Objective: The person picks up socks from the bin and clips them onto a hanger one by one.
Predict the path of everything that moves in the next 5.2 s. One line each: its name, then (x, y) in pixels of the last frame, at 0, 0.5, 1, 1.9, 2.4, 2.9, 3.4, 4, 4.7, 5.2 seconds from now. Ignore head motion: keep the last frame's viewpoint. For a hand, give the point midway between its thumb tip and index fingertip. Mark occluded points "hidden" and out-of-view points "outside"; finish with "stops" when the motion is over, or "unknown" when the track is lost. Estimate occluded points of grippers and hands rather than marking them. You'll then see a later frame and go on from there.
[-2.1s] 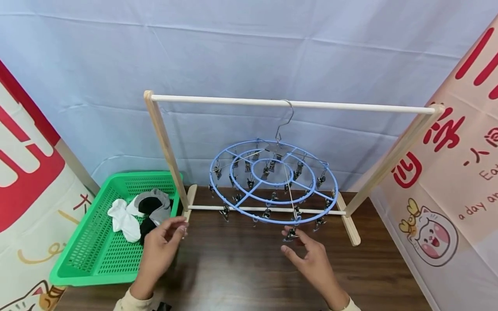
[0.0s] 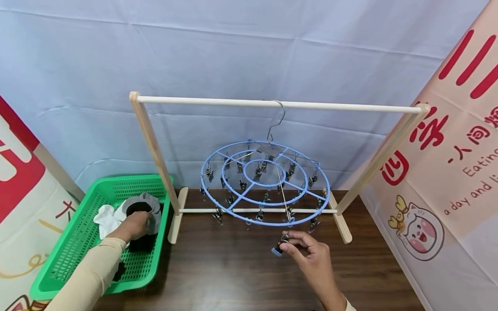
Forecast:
gray sock: (154, 216) (154, 215) (149, 212) (166, 223) (191, 250) (225, 259) (245, 270) (259, 272) (266, 271) (258, 264)
left hand: (156, 223) (154, 227) (155, 213) (165, 207) (195, 229) (232, 241) (255, 253) (267, 256) (272, 251) (241, 247)

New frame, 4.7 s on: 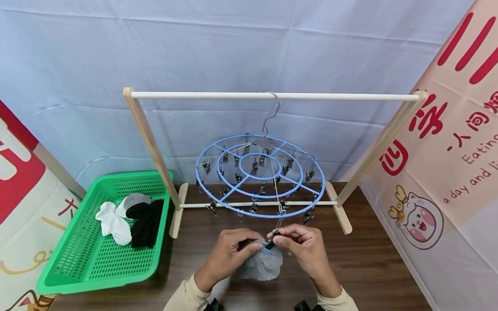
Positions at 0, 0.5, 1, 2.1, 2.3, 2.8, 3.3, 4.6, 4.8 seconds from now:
round blue clip hanger: (260, 170) (263, 170) (264, 171) (269, 170) (271, 170) (277, 170) (284, 169) (298, 170) (297, 169)
gray sock: (263, 263) (255, 258) (278, 248) (294, 236) (294, 234) (306, 228) (318, 224) (333, 221) (332, 222)
left hand: (270, 244) (239, 241) (196, 225) (163, 208) (162, 208) (158, 212) (155, 207) (143, 213) (141, 212)
right hand: (281, 236) (285, 232) (299, 222) (317, 213) (321, 212) (335, 205) (348, 200) (365, 199) (363, 199)

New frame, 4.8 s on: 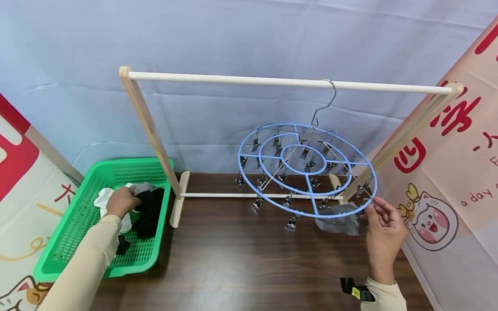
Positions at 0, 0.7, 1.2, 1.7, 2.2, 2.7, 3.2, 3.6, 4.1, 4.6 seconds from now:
round blue clip hanger: (305, 164) (298, 164) (294, 164) (287, 162) (287, 164) (278, 162) (278, 162) (273, 161) (281, 161) (276, 161)
gray sock: (340, 221) (320, 238) (318, 237) (312, 249) (292, 267) (265, 264) (251, 252) (248, 253) (296, 244) (296, 244)
gray sock: (138, 188) (139, 188) (142, 187) (134, 183) (142, 188) (154, 211) (158, 217) (161, 218) (162, 218) (168, 220)
left hand: (141, 201) (138, 198) (141, 192) (134, 183) (135, 180) (154, 199) (163, 211) (175, 203) (172, 210) (177, 214)
right hand: (375, 200) (349, 216) (344, 219) (329, 225) (306, 231) (281, 228) (267, 223) (259, 223) (311, 233) (316, 220)

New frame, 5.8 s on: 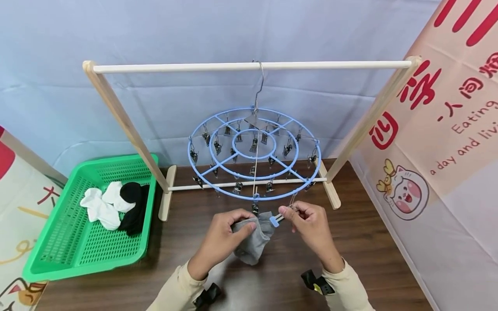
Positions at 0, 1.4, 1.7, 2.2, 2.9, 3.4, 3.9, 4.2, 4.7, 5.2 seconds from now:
gray sock: (254, 239) (263, 245) (261, 242) (255, 238) (255, 235) (256, 237) (257, 236) (258, 237) (261, 239) (259, 229)
black sock: (131, 194) (131, 194) (131, 194) (131, 194) (131, 194) (131, 194) (131, 194) (131, 194) (124, 193) (116, 189)
left hand: (263, 222) (274, 223) (270, 227) (251, 231) (171, 201) (146, 205) (144, 214) (149, 217) (147, 215) (139, 205)
right hand: (288, 214) (289, 223) (288, 224) (286, 223) (285, 222) (287, 222) (286, 222) (286, 223) (284, 222) (279, 218)

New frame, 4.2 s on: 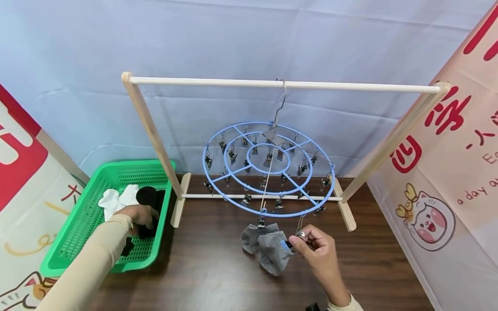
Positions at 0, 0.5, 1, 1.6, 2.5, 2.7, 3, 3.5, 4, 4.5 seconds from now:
round blue clip hanger: (268, 164) (269, 164) (269, 163) (255, 165) (247, 163) stops
gray sock: (273, 252) (276, 256) (273, 246) (253, 262) (231, 260) (234, 259) (241, 256) (243, 239) stops
black sock: (147, 197) (146, 197) (142, 192) (145, 204) (149, 232) (158, 239) (173, 249) (193, 274) (211, 280) (232, 274)
left hand: (161, 222) (159, 220) (153, 209) (153, 194) (169, 211) (178, 221) (193, 239) (211, 261) (227, 268) (246, 264)
right hand: (301, 240) (299, 239) (294, 234) (268, 244) (248, 243) (253, 240) (259, 237) (281, 230) (296, 215) (288, 219)

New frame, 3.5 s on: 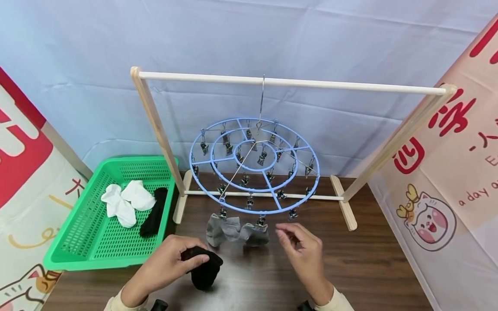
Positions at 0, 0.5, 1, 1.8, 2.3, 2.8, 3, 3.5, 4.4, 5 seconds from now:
black sock: (205, 267) (222, 274) (241, 269) (262, 259) (272, 261) (278, 262) (278, 257) (278, 257) (280, 233) (286, 231)
left hand: (215, 256) (232, 264) (250, 260) (271, 250) (282, 247) (286, 242) (285, 238) (286, 237) (183, 199) (166, 193)
right hand: (285, 228) (300, 213) (292, 217) (294, 224) (297, 225) (301, 227) (299, 227) (298, 229) (298, 219) (330, 198)

